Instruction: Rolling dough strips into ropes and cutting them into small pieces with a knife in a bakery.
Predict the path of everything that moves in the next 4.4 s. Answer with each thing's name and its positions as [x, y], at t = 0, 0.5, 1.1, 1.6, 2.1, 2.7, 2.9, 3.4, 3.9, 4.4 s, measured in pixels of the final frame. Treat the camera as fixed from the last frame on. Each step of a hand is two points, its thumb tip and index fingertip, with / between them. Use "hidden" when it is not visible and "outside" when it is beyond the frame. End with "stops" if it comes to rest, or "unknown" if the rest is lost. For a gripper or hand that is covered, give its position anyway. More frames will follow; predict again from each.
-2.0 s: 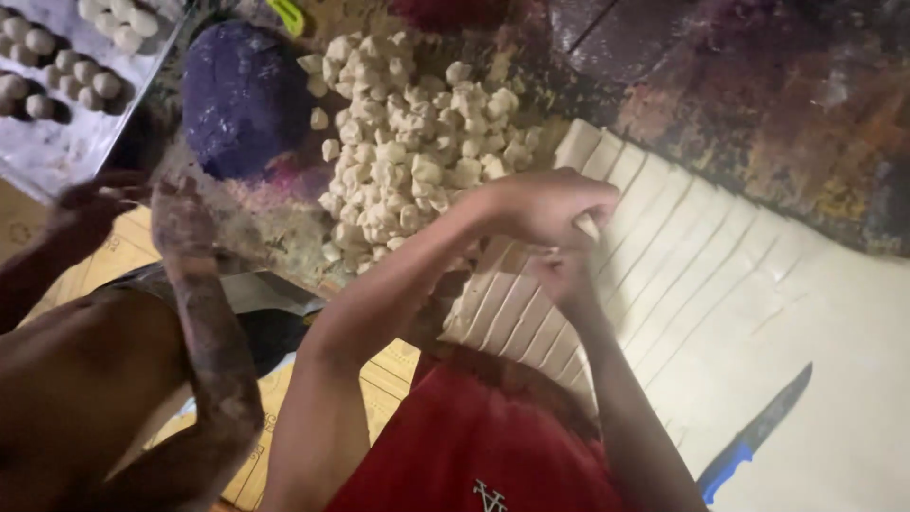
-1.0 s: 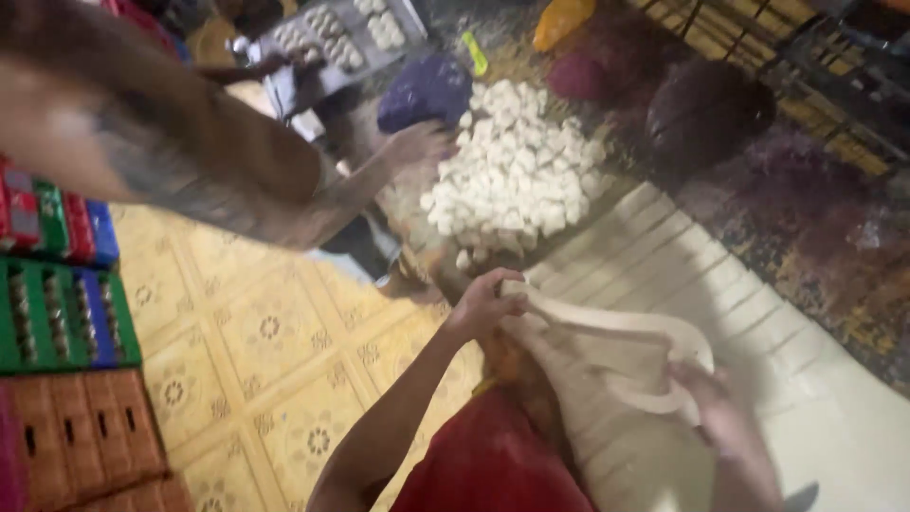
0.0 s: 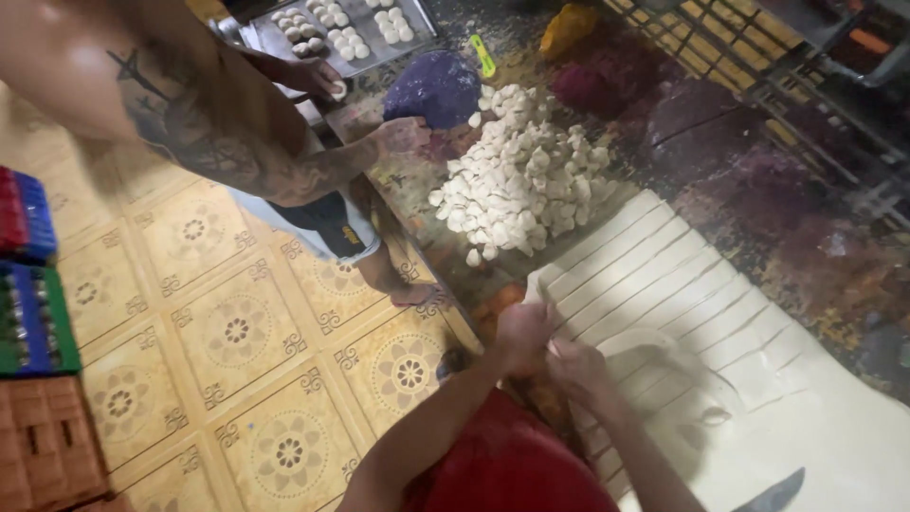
long white dough strip: [647, 338] [657, 337] [650, 352] [663, 349] [669, 358] [663, 367] [677, 371] [660, 349] [672, 371] [692, 383]
left hand: [549, 330]/[540, 323] [553, 334]/[553, 334] [561, 264]/[545, 254] [580, 317]/[566, 332] [576, 318]/[567, 302] [567, 269]/[555, 249] [573, 322]/[573, 323] [558, 269]/[550, 260] [584, 321]/[569, 326] [576, 339]/[575, 322]
right hand: [545, 350]/[549, 355] [569, 341]/[568, 320] [555, 336]/[556, 336] [563, 347]/[567, 337] [578, 329]/[568, 325] [554, 337]/[563, 327] [583, 313]/[569, 307] [545, 344]/[540, 327] [573, 344]/[573, 335] [580, 311]/[572, 318]

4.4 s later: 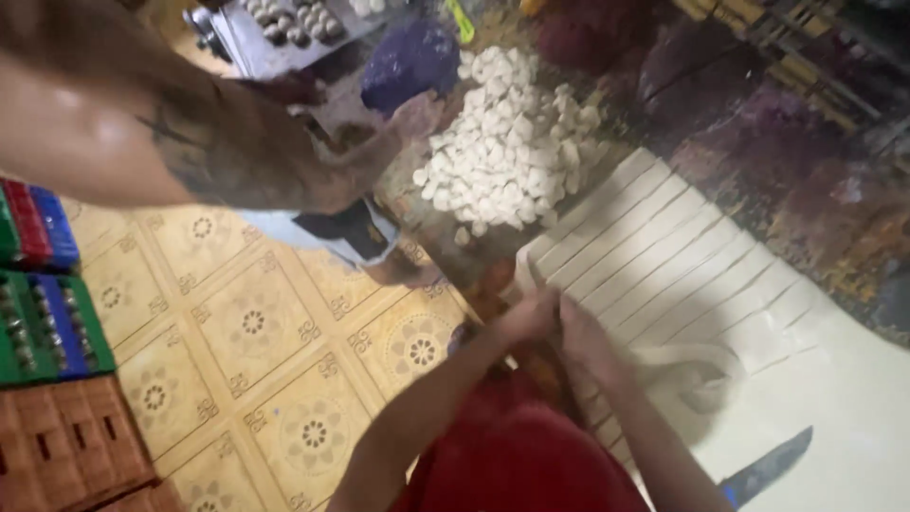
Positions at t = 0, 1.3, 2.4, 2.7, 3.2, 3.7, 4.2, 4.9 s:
long white dough strip: [674, 353] [636, 357] [636, 358] [630, 345] [641, 354] [643, 368] [626, 346] [618, 345]
left hand: [560, 315]/[560, 297] [547, 244]/[533, 225] [546, 311]/[546, 315] [552, 253]/[539, 256] [552, 305]/[549, 313] [553, 294]/[551, 284] [543, 247]/[534, 242] [550, 258]/[537, 258]
right hand: [551, 290]/[546, 297] [539, 318]/[543, 307] [559, 334]/[552, 301] [520, 312]/[528, 315] [554, 328]/[558, 318] [547, 297]/[548, 293] [541, 326]/[542, 320] [543, 312]/[546, 325]

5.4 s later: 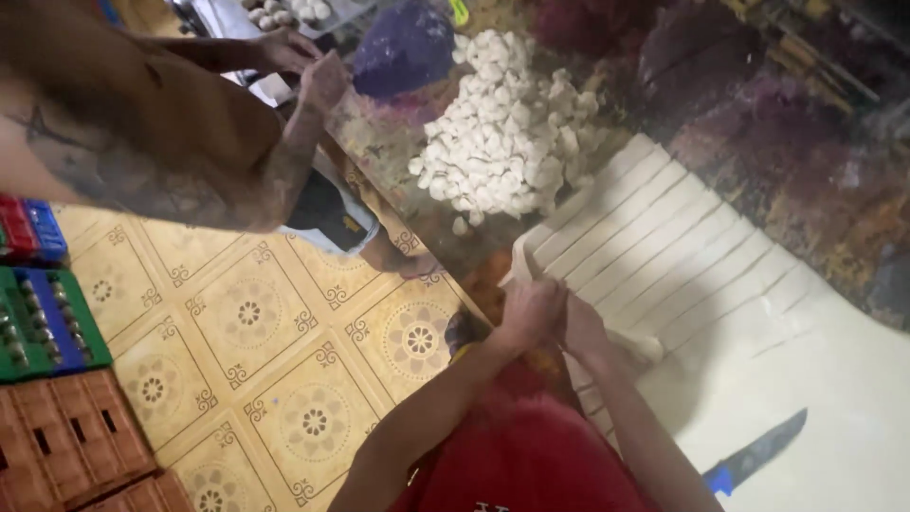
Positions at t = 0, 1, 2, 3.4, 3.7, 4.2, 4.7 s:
long white dough strip: [617, 340] [545, 306] [564, 283] [540, 302] [561, 307] [537, 306] [565, 314]
left hand: [560, 309]/[551, 304] [548, 269]/[533, 279] [556, 268]/[549, 243] [551, 241]/[541, 221] [567, 290]/[560, 292] [559, 240]/[544, 218] [570, 293]/[559, 307]
right hand: [551, 318]/[557, 306] [538, 313]/[548, 320] [577, 264]/[559, 276] [564, 290]/[573, 281] [565, 310]/[552, 290] [541, 315]/[540, 317] [558, 323]/[562, 310]

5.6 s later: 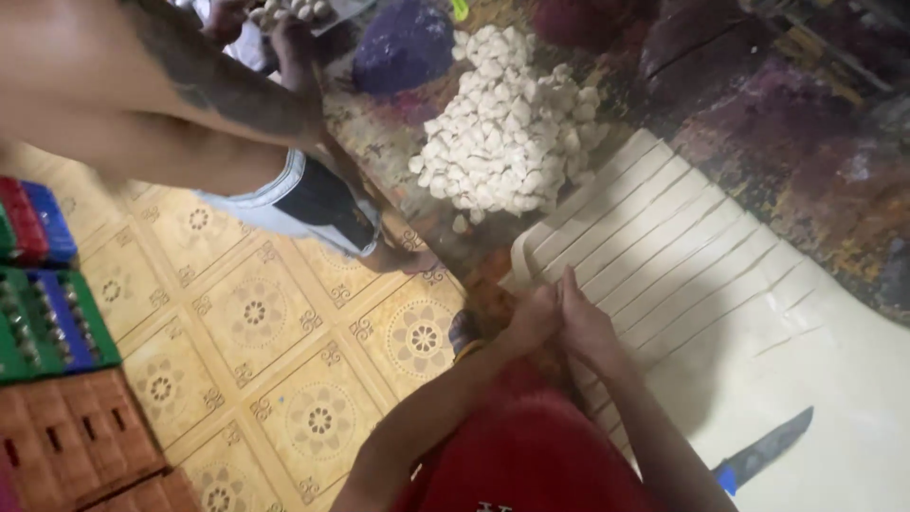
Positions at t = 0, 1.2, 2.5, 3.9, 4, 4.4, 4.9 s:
long white dough strip: [577, 192] [577, 192] [577, 192] [554, 177] [546, 173] [545, 181] [499, 174]
left hand: [556, 300]/[560, 289] [561, 294]/[551, 294] [558, 257]/[540, 260] [603, 114]/[603, 116] [612, 111]/[610, 117] [621, 140]/[638, 126] [486, 149]/[510, 103]
right hand: [551, 335]/[567, 271] [553, 314]/[557, 308] [537, 342]/[544, 341] [531, 233]/[545, 233] [515, 202]/[523, 212] [521, 198]/[532, 201] [528, 209]/[534, 209]

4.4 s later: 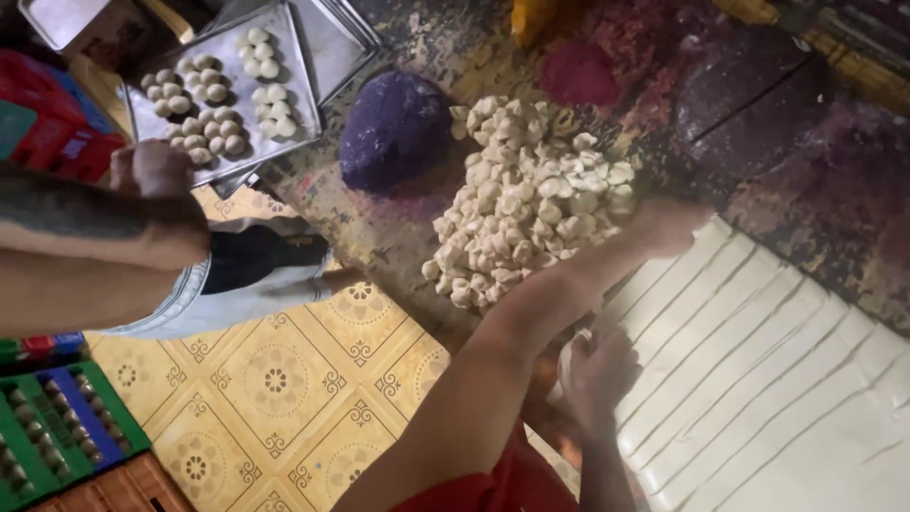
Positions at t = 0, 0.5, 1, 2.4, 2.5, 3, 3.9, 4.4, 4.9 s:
long white dough strip: [604, 306] [583, 402] outside outside [743, 504] [752, 510] outside outside [759, 510]
left hand: [684, 233]/[704, 214] [578, 416]/[601, 350] [543, 430]/[531, 418] [607, 461]/[600, 454] [606, 457]/[590, 455] [598, 445]/[571, 410] [612, 459]/[601, 437] [586, 411]/[568, 386] [615, 451]/[599, 447]
right hand: [581, 336]/[595, 338] [600, 373]/[610, 376] outside/[715, 503] [600, 503]/[605, 490] [593, 501]/[603, 487] [581, 489]/[581, 467] outside/[614, 498] [607, 505]/[607, 488] [619, 490]/[619, 479]

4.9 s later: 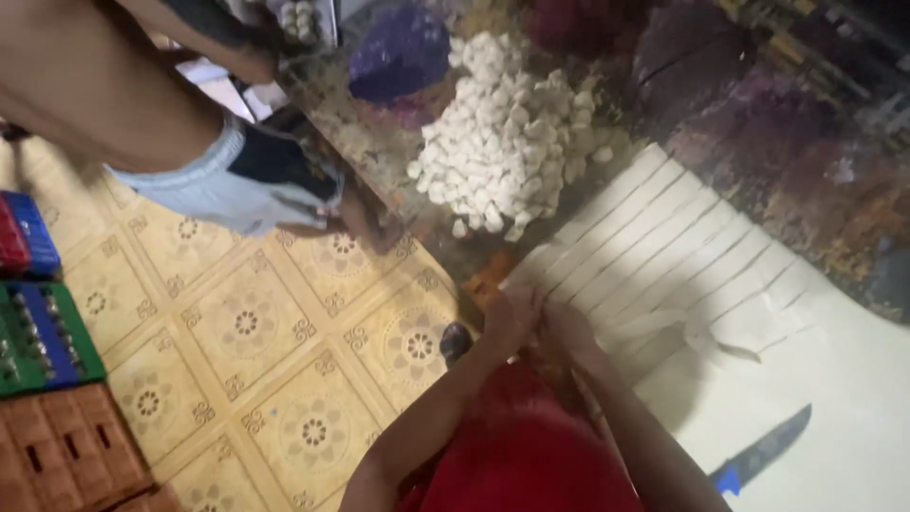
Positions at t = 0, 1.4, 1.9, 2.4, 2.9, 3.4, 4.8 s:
long white dough strip: [643, 324] [646, 331] [651, 336] [641, 330] [655, 341] [675, 356] [658, 364]
left hand: [540, 297]/[529, 305] [543, 305]/[539, 305] [541, 303]/[538, 282] [526, 244]/[515, 245] [549, 297]/[540, 299] [558, 313]/[553, 296] [530, 254]/[517, 235]
right hand: [539, 327]/[542, 324] [539, 319]/[541, 308] [534, 318]/[537, 290] [538, 326]/[536, 314] [540, 322]/[543, 318] [537, 326]/[542, 302] [524, 319]/[529, 312]

